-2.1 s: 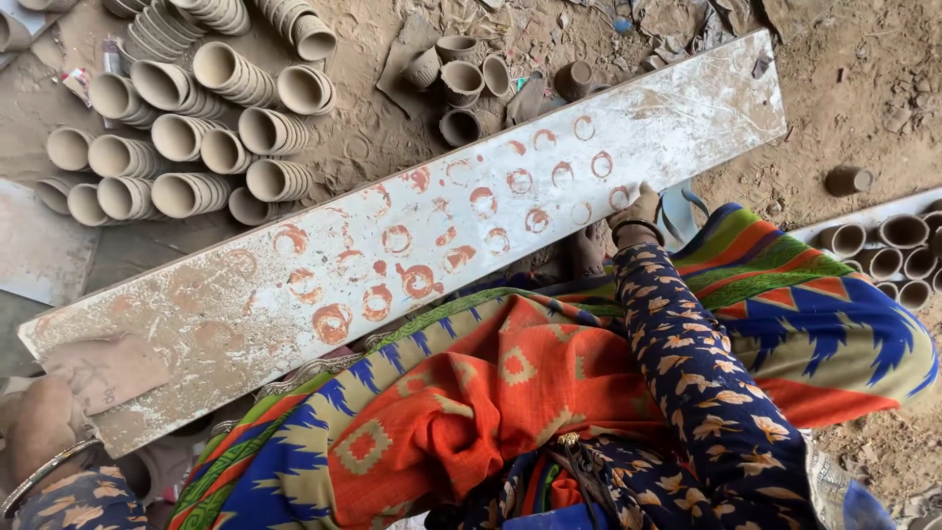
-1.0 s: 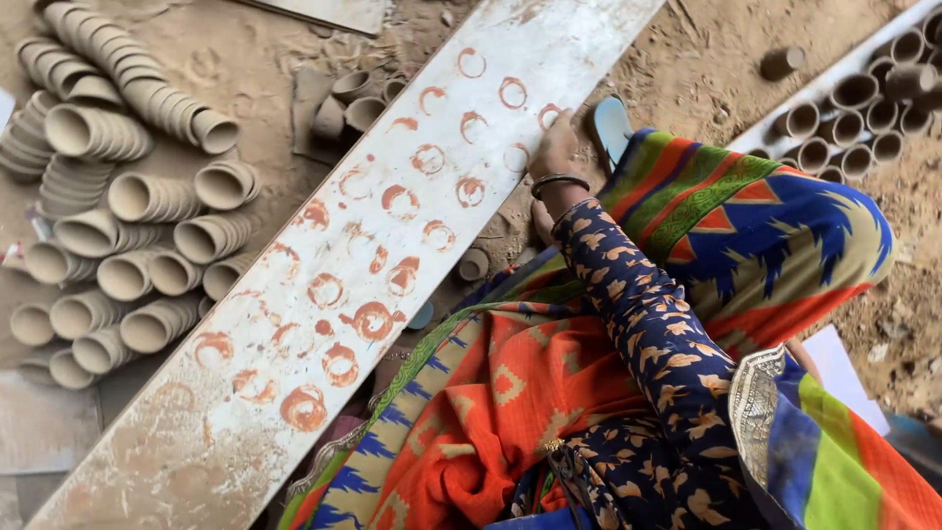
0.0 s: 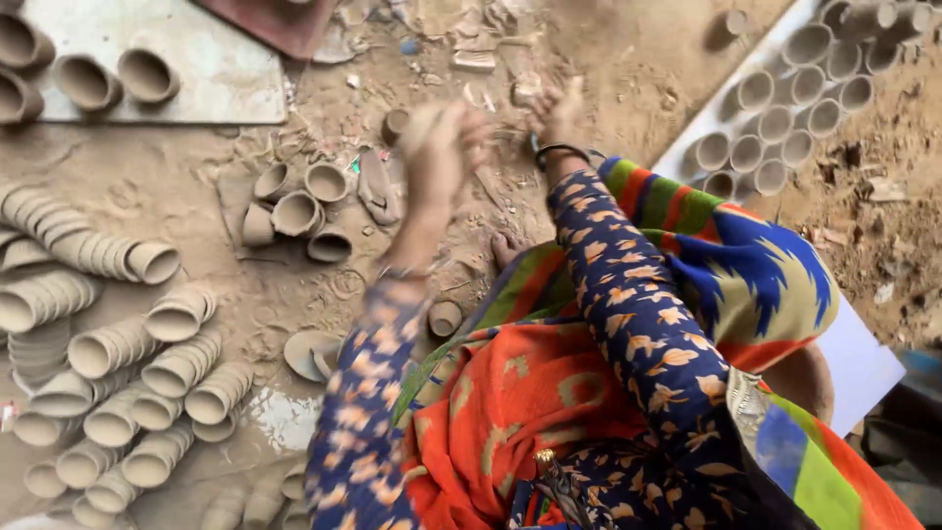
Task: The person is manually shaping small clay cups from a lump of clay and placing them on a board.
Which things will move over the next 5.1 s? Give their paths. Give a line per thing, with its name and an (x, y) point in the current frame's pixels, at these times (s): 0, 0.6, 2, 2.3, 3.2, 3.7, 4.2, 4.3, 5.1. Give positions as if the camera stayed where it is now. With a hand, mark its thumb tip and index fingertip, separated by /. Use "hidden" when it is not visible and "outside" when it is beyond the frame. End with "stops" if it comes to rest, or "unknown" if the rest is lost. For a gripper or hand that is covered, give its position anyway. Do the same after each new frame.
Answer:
piece of sandpaper: (434, 132) (296, 350) (249, 356) (251, 362) (245, 367) (153, 439) (154, 440) (163, 424) (185, 377)
ribbed clay cup: (330, 244) (330, 244) (330, 244) (330, 244) (270, 291) (217, 400) (229, 387) (237, 380) (243, 310)
small clay cup: hidden hidden (342, 243) (344, 248) (356, 273) (356, 273) hidden hidden hidden
left hand: (458, 109)/(472, 112) (288, 305)/(285, 295) (233, 355)/(235, 342) (230, 355)/(233, 341) (220, 363)/(221, 346) (140, 434)/(167, 397) (161, 439)/(160, 399) (168, 426)/(170, 385) (207, 359)/(196, 328)
right hand: (582, 78)/(545, 87) (348, 169)/(354, 165) (334, 217)/(351, 212) (371, 193)/(376, 192) (299, 296)/(286, 293) (263, 384)/(230, 398) (268, 365)/(226, 384) (272, 363)/(233, 386) (286, 326)/(247, 283)

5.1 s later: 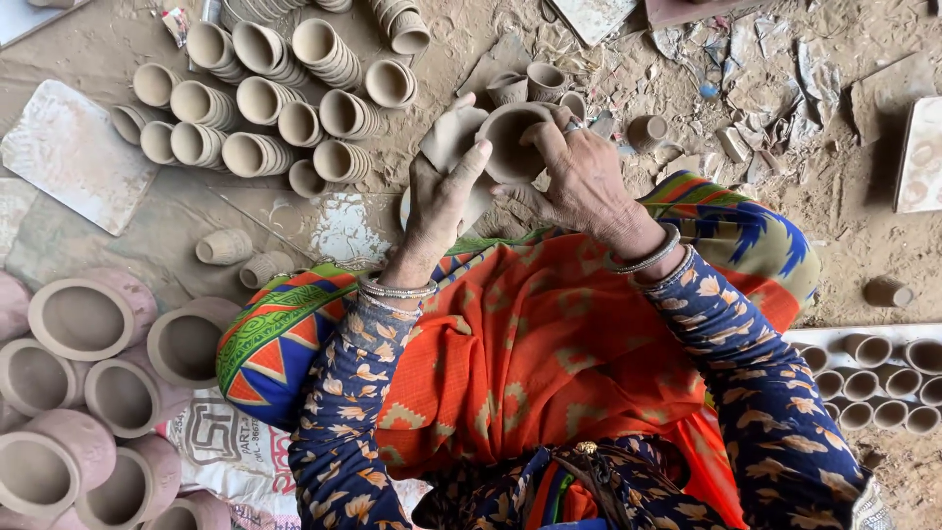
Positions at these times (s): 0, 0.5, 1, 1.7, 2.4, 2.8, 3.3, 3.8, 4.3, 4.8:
piece of sandpaper: (449, 140) (458, 152) (450, 158) (433, 170) (468, 176) (469, 183) (472, 192) (468, 186) (475, 195) (486, 164)
ribbed clay cup: (517, 143) (505, 162) (495, 168) (463, 130) (469, 128) (480, 133) (480, 139) (479, 133) (481, 144) (534, 171)
left hand: (483, 146)/(489, 119) (484, 161)/(488, 125) (484, 163)/(485, 144) (442, 140)/(446, 122) (446, 138)/(449, 106) (458, 137)/(464, 114) (457, 140)/(457, 111) (456, 142)/(457, 109) (461, 147)/(463, 121) (499, 164)/(509, 136)
right hand: (511, 184)/(534, 130) (515, 187)/(523, 116) (502, 205)/(518, 129) (841, 459)/(824, 451) (788, 489)/(733, 479) outside outside outside (669, 345)/(631, 341) (537, 207)/(537, 133)

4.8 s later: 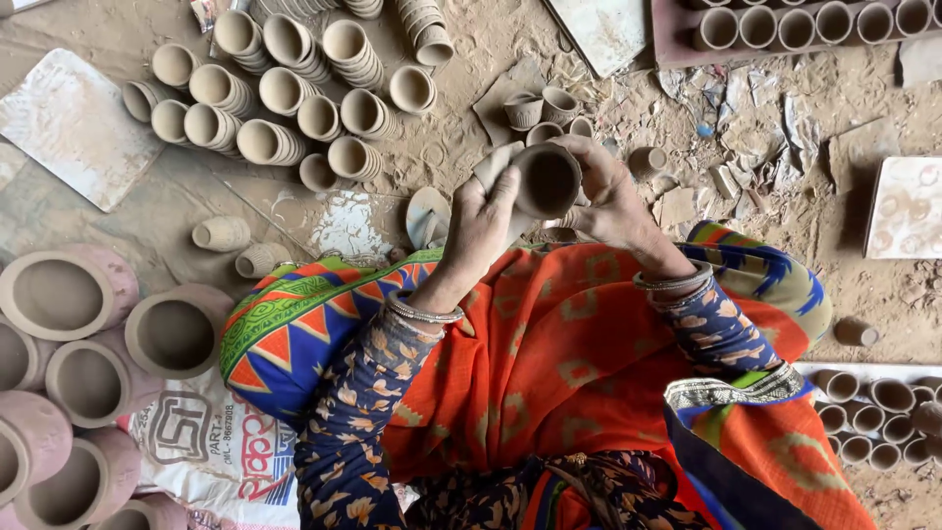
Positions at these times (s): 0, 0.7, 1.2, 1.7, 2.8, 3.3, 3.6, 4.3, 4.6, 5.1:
piece of sandpaper: (497, 169) (475, 162) (526, 202) (512, 190) (433, 193) (453, 193) (465, 176) (533, 189) (520, 190) (497, 129)
ribbed clay cup: (545, 180) (577, 182) (552, 174) (545, 162) (561, 185) (558, 177) (548, 184) (563, 171) (553, 181) (587, 171)
left hand: (511, 169)/(522, 144) (498, 193)/(509, 165) (559, 218)/(564, 198) (551, 205)/(555, 188) (433, 199)/(436, 173) (460, 196)/(473, 164) (478, 210)/(490, 176) (564, 226)/(573, 198) (547, 212)/(554, 187) (528, 167)/(547, 129)
right hand: (546, 215)/(551, 143) (608, 130)/(545, 159) (568, 146)/(534, 159) (550, 148)/(539, 141) (586, 130)/(533, 160) (576, 124)/(535, 148) (570, 133)/(520, 156) (586, 147)/(552, 148) (566, 162)/(551, 145) (608, 134)/(571, 146)

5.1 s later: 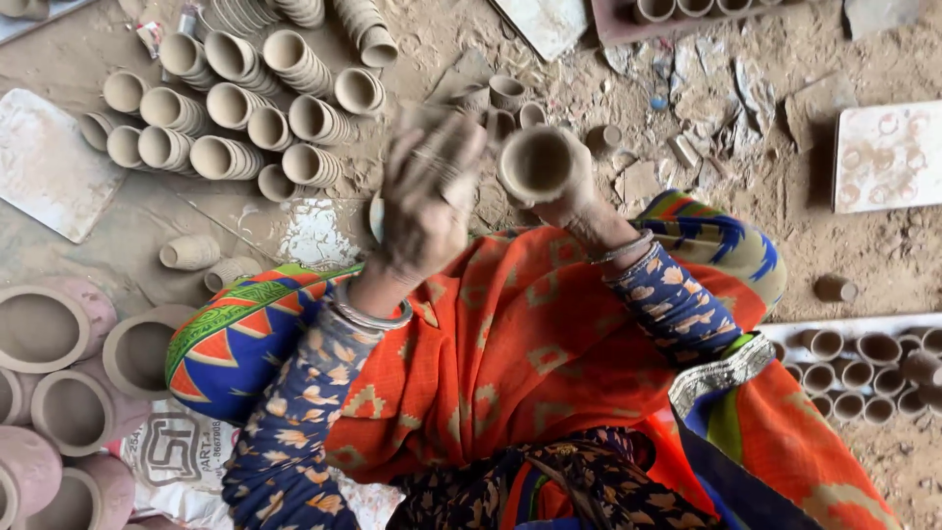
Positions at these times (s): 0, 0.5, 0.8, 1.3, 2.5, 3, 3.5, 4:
piece of sandpaper: (430, 130) (464, 178) (473, 191) (470, 196) (449, 189) (450, 186) (441, 182) (440, 183)
ribbed clay cup: (537, 163) (496, 149) (505, 159) (504, 165) (493, 171) (489, 164) (476, 156) (475, 155)
left hand: (467, 163)/(478, 125) (480, 159)/(490, 144) (486, 167)/(500, 150) (481, 169)/(494, 156) (458, 170)/(484, 157) (462, 166)/(481, 151) (451, 160)/(469, 147) (452, 161)/(468, 149)
right hand: (553, 126)/(520, 141) (559, 153)/(540, 167) (525, 182)/(534, 161) (552, 147)/(546, 161) (509, 207)/(508, 173) (508, 187)/(512, 167) (491, 170)/(501, 160) (492, 171)/(504, 164)

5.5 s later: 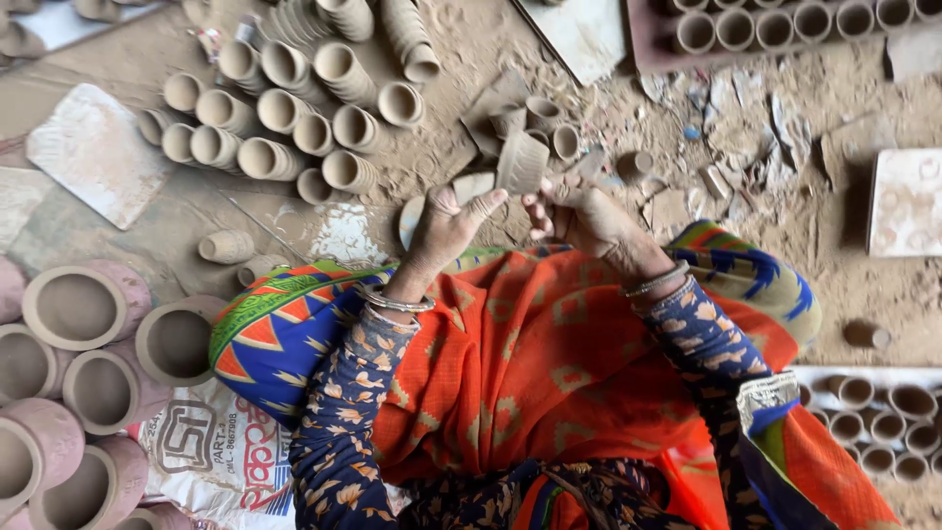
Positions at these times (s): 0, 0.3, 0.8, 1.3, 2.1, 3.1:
piece of sandpaper: (474, 191) (467, 189) (444, 165) (453, 181) (494, 191) (591, 266)
ribbed clay cup: (521, 162) (516, 165) (499, 144) (500, 154) (532, 174) (597, 211)
left hand: (500, 193)/(506, 180) (492, 194)/(496, 181) (477, 170)/(489, 166) (468, 170)/(485, 150) (513, 192)/(518, 176) (602, 272)/(632, 219)
right hand: (546, 180)/(531, 198) (537, 187)/(526, 197) (529, 184)/(520, 189) (529, 187)/(541, 155) (538, 153)/(522, 146) (594, 179)/(556, 205)

